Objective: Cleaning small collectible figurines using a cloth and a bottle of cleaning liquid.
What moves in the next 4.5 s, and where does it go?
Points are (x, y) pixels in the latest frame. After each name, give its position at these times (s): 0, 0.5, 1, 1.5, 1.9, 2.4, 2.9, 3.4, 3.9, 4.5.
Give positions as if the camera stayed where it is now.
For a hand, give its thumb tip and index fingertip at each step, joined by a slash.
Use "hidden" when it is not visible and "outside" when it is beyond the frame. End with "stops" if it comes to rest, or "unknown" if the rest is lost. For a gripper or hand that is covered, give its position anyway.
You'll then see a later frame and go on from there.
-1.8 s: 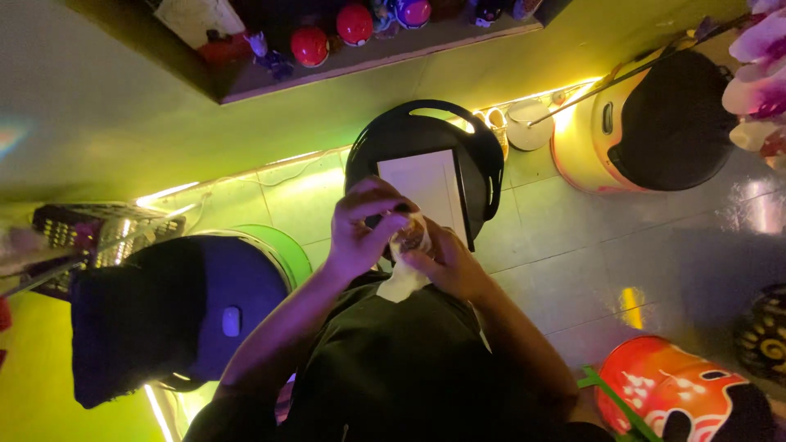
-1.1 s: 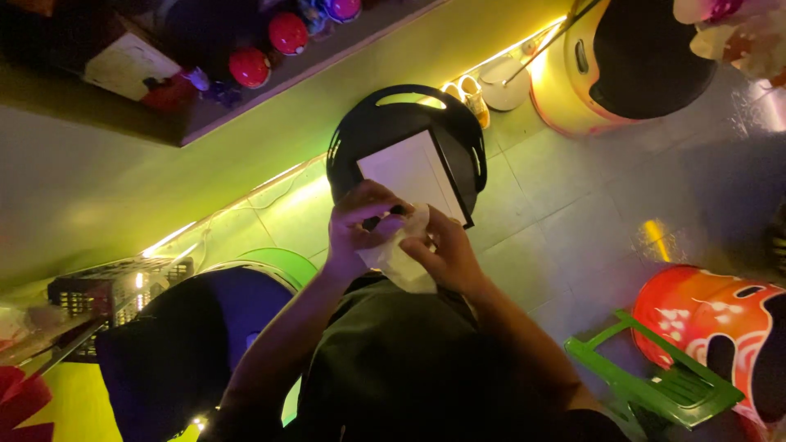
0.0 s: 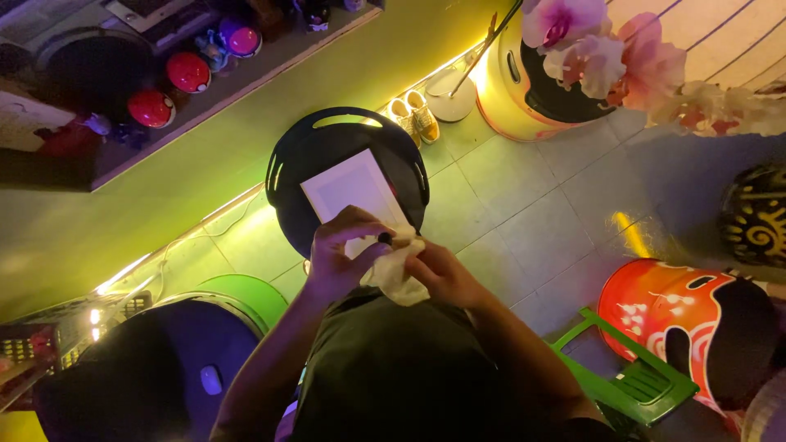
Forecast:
white cleaning cloth: (395, 270) (390, 253) (365, 290) (284, 291) (258, 300) (310, 300) (352, 270) (401, 273) (418, 272) (412, 224)
small amber bottle with black cap: (389, 241) (383, 232) (339, 255) (247, 264) (234, 277) (292, 264) (355, 247) (402, 232) (429, 232) (434, 200)
left hand: (388, 250)/(388, 230) (386, 241)/(376, 224) (326, 259)/(332, 240) (235, 272)/(228, 256) (235, 284)/(229, 266) (282, 275)/(283, 262) (359, 253)/(350, 237) (400, 235)/(406, 223) (422, 230)/(436, 222) (396, 233)/(388, 212)
right hand: (407, 261)/(397, 258) (393, 261)/(395, 234) (370, 256)/(352, 264) (282, 279)/(271, 277) (252, 303)/(241, 271) (321, 294)/(311, 284) (366, 274)/(363, 268) (418, 251)/(402, 245) (424, 264)/(404, 240) (430, 205)/(418, 211)

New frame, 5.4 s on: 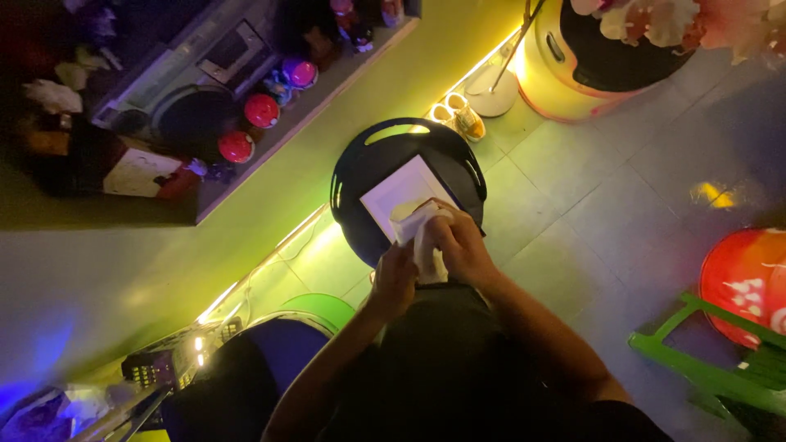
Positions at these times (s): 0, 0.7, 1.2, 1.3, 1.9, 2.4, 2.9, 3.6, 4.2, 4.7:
white cleaning cloth: (424, 237) (407, 261) (426, 240) (437, 240) (513, 223) (493, 224) (424, 249) (375, 285) (404, 275) (442, 255)
small amber bottle with black cap: hidden hidden hidden hidden (515, 223) (487, 217) (425, 226) (355, 251) (392, 240) (433, 235)
left hand: (415, 262)/(421, 250) (395, 256)/(411, 258) (411, 239)/(432, 236) (418, 240)/(428, 232) (530, 245)/(506, 231) (504, 239)/(490, 221) (407, 235)/(394, 217) (360, 252)/(350, 247) (398, 237)/(381, 238) (442, 228)/(425, 230)
right hand: (432, 217)/(421, 230) (415, 227)/(405, 241) (436, 231)/(425, 218) (444, 230)/(431, 220) (523, 226)/(512, 222) (510, 222)/(502, 204) (444, 251)/(431, 237) (380, 275)/(363, 253) (399, 266)/(399, 249) (439, 262)/(433, 236)

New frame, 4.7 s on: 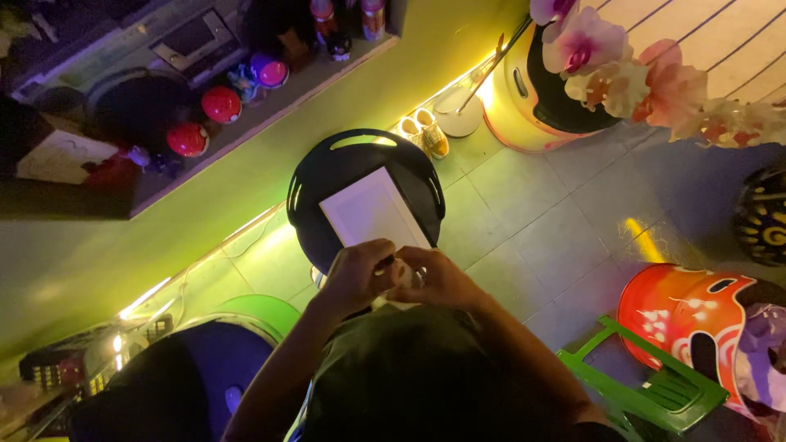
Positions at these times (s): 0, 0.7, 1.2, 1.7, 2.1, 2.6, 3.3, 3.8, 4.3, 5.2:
white cleaning cloth: (397, 290) (379, 296) (368, 280) (366, 284) (401, 297) (422, 294) (397, 306) (361, 309) (361, 276) (448, 232)
small amber bottle with black cap: (389, 269) (370, 262) (359, 255) (362, 263) (404, 272) (422, 263) (403, 270) (359, 269) (355, 249) (439, 254)
left hand: (398, 264)/(382, 263) (365, 250)/(356, 254) (357, 253)/(351, 247) (370, 263)/(358, 259) (403, 264)/(396, 261) (431, 258)/(413, 255) (406, 258)/(399, 257) (360, 259)/(350, 259) (350, 235)/(339, 239) (444, 253)/(437, 243)
right hand: (392, 296)/(390, 269) (389, 277)/(378, 287) (367, 276)/(366, 266) (366, 284)/(370, 267) (410, 292)/(403, 276) (427, 293)/(428, 279) (415, 288)/(398, 278) (371, 288)/(358, 280) (368, 280)/(366, 272) (465, 257)/(442, 252)

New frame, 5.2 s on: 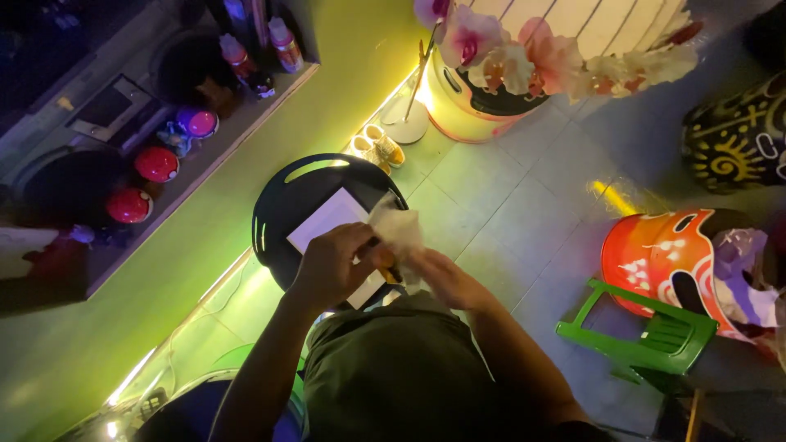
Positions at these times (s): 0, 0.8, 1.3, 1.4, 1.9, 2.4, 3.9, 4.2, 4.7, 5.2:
white cleaning cloth: (395, 233) (318, 286) (275, 312) (276, 313) (306, 324) (345, 310) (319, 255) (297, 266) (333, 272) (352, 244)
small amber bottle with black cap: (379, 258) (283, 289) (285, 293) (286, 294) (288, 297) (325, 285) (299, 292) (294, 292) (324, 303) (354, 270)
left hand: (384, 256)/(375, 248) (289, 283)/(279, 285) (235, 287)/(243, 297) (233, 281)/(246, 290) (286, 292)/(279, 295) (317, 279)/(311, 280) (292, 316)/(278, 307) (290, 313)/(296, 299) (318, 319)/(311, 306) (356, 293)/(347, 267)
right hand: (416, 253)/(396, 254) (322, 315)/(318, 291) (289, 324)/(280, 302) (285, 315)/(283, 305) (310, 317)/(302, 301) (352, 304)/(341, 302) (333, 257)/(322, 266) (321, 266)/(300, 265) (363, 259)/(344, 271) (368, 268)/(361, 273)

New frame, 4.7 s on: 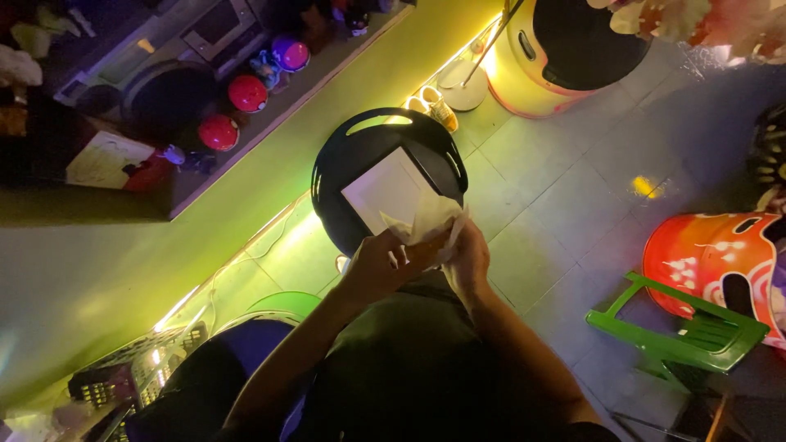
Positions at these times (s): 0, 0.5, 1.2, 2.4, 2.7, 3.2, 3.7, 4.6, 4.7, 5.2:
white cleaning cloth: (432, 221) (455, 196) (502, 189) (401, 234) (398, 257) (440, 248) (477, 250) (380, 275) (377, 272) (396, 267)
small amber bottle with black cap: (425, 248) (455, 221) (496, 221) (383, 217) (396, 228) (427, 227) (457, 226) (368, 239) stops
left hand: (426, 260)/(415, 249) (460, 243)/(450, 217) (495, 230)/(495, 222) (363, 213)/(354, 217) (393, 217)/(381, 222) (431, 206)/(425, 209) (448, 207)/(447, 217) (376, 234)/(378, 227) (360, 230)/(356, 233) (348, 211)/(356, 228)
right hand: (465, 212)/(444, 221) (468, 221)/(458, 225) (515, 207)/(502, 216) (406, 238)/(402, 220) (416, 242)/(405, 246) (444, 236)/(430, 231) (484, 246)/(471, 239) (383, 266)/(373, 257) (383, 254)/(370, 251) (395, 265)/(388, 263)

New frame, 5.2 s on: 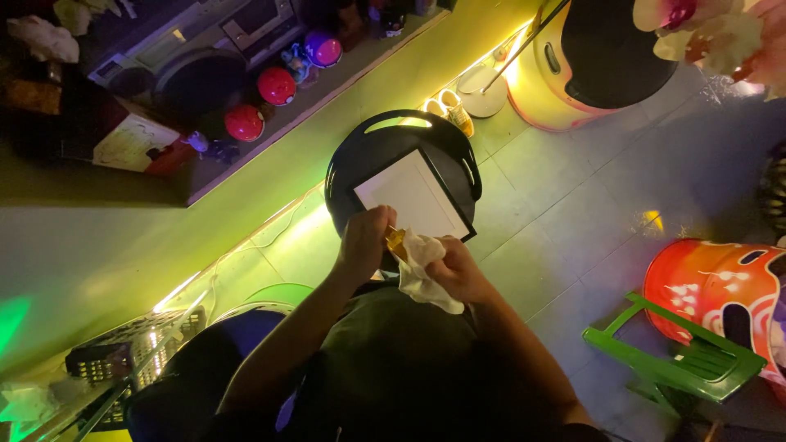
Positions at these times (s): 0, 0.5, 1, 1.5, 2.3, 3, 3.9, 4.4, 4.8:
white cleaning cloth: (424, 270) (444, 281) (476, 252) (456, 248) (394, 223) (455, 207) (539, 212) (489, 227) (414, 195)
small amber bottle with black cap: (395, 242) (450, 261) (468, 224) (447, 218) (419, 209) (440, 219) (513, 229) (450, 218) (396, 208)
left hand: (382, 211)/(387, 228) (451, 234)/(446, 236) (474, 202)/(464, 214) (475, 213)/(456, 226) (374, 261)/(367, 264) (421, 227)/(430, 209) (506, 221)/(513, 216) (486, 255)/(483, 254) (398, 235)/(397, 211)
right hand: (423, 268)/(415, 266) (462, 285)/(448, 269) (490, 244)/(474, 240) (464, 248)/(461, 234) (423, 229)/(408, 223) (472, 205)/(451, 199) (550, 203)/(533, 199) (503, 210)/(485, 189) (420, 218)/(409, 214)

